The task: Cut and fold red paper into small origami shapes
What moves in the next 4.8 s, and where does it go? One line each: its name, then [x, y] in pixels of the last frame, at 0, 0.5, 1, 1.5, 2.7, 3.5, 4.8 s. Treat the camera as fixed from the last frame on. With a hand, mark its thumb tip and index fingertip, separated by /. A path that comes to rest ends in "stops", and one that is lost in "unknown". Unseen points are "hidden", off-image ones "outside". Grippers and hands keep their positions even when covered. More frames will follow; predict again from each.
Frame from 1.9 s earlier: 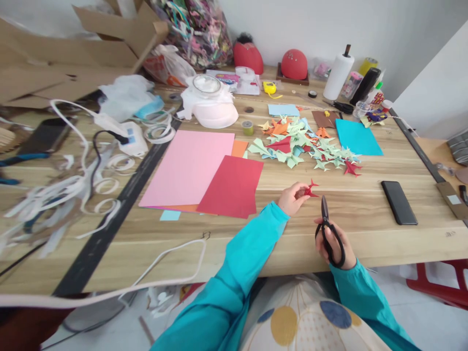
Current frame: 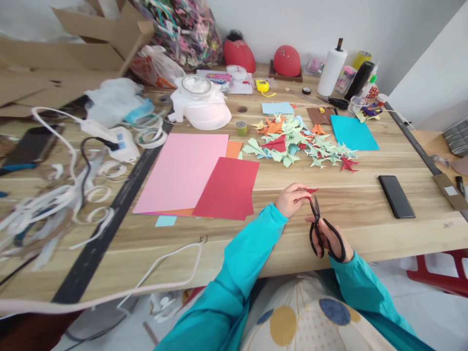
black scissors: [321, 226] [321, 226] [322, 227] [321, 227] [321, 228] [337, 204] [342, 186]
small red origami piece: [310, 193] [310, 193] [310, 192] [309, 192] [309, 192] [303, 182] [297, 176]
left hand: [309, 198]/[314, 198] [309, 198]/[314, 198] [308, 197]/[313, 198] [307, 197]/[313, 198] [308, 196]/[312, 198] [306, 190]/[302, 185] [301, 178]/[300, 175]
right hand: [319, 220]/[306, 218] [319, 219]/[306, 220] [319, 220]/[307, 221] [319, 220]/[307, 224] [318, 220]/[308, 227] [331, 205]/[338, 201] [302, 174]/[300, 178]

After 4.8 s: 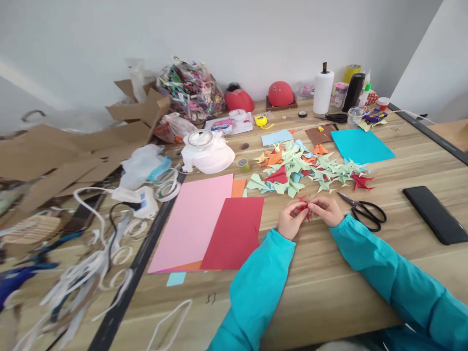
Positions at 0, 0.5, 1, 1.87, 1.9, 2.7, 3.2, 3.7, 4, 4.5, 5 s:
left hand: [309, 208]/[308, 204] [305, 207]/[308, 211] [308, 210]/[308, 211] [307, 210]/[309, 215] [307, 210]/[309, 215] [306, 210]/[307, 216] [304, 210]/[304, 218] [309, 209]/[311, 213] stops
right hand: [309, 205]/[308, 208] [307, 207]/[309, 209] [308, 205]/[309, 207] [307, 209]/[307, 210] [307, 209]/[308, 210] [310, 214]/[304, 211] [310, 217]/[307, 217] [308, 207]/[312, 212] [309, 210]/[313, 215] stops

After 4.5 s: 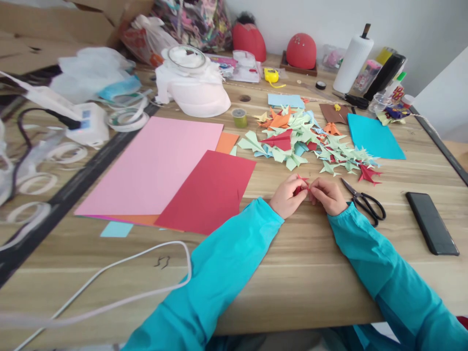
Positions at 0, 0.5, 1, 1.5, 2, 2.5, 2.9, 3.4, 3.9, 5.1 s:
left hand: [307, 190]/[309, 193] [306, 190]/[307, 195] [306, 190]/[308, 192] [304, 185]/[306, 188] [308, 185]/[311, 184] [310, 186]/[314, 182] [308, 186]/[311, 185] stops
right hand: [310, 187]/[310, 195] [309, 189]/[309, 197] [309, 190]/[307, 194] [310, 192]/[304, 186] [311, 182]/[309, 194] [311, 181]/[312, 192] [310, 183]/[310, 190] [308, 184]/[309, 190] [311, 185]/[306, 181] [310, 187]/[309, 187]

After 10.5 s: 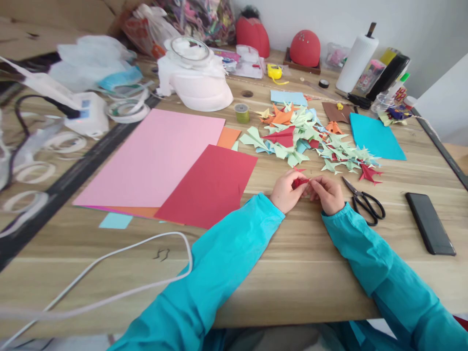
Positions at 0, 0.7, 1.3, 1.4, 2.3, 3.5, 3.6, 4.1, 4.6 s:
small red origami piece: [301, 180] [301, 174] [315, 172] [315, 172] [317, 181] [319, 180] [319, 180] [317, 182] [315, 184]
left hand: [307, 184]/[308, 182] [308, 187]/[303, 157] [316, 197]/[316, 169] [316, 196]/[317, 170] [313, 187]/[311, 178] [315, 186]/[309, 171] [315, 184]/[307, 178] [314, 183]/[309, 183] [311, 179]/[308, 185]
right hand: [310, 180]/[309, 186] [307, 185]/[308, 183] [319, 174]/[319, 172] [319, 175]/[318, 171] [321, 175]/[320, 178] [323, 173]/[323, 177] [323, 173]/[323, 177] [321, 176]/[320, 178] [319, 177]/[317, 179]

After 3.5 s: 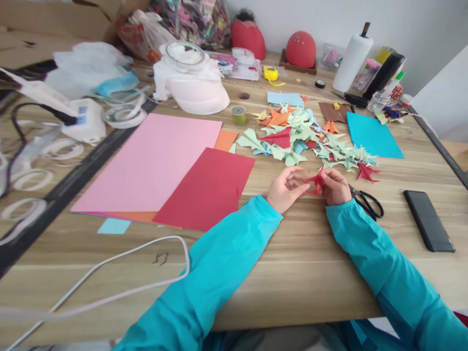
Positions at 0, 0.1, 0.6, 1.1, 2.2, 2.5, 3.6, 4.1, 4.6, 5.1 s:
small red origami piece: [317, 180] [317, 180] [315, 182] [312, 185] [315, 183] [315, 183] [308, 183] [303, 180] stops
left hand: [312, 186]/[306, 172] [312, 185]/[304, 178] [312, 184]/[306, 183] [308, 179]/[306, 186] [306, 182]/[306, 188] [308, 182]/[306, 188] [311, 187]/[304, 178] [306, 182]/[299, 173] [309, 187]/[308, 165] [309, 188]/[309, 184]
right hand: [321, 173]/[320, 177] [320, 174]/[320, 177] [318, 176]/[318, 178] [316, 178]/[315, 180] [318, 176]/[318, 177] [319, 175]/[319, 178] [316, 176]/[313, 178] [309, 189]/[309, 182] [307, 185]/[310, 184] [307, 188]/[308, 187]

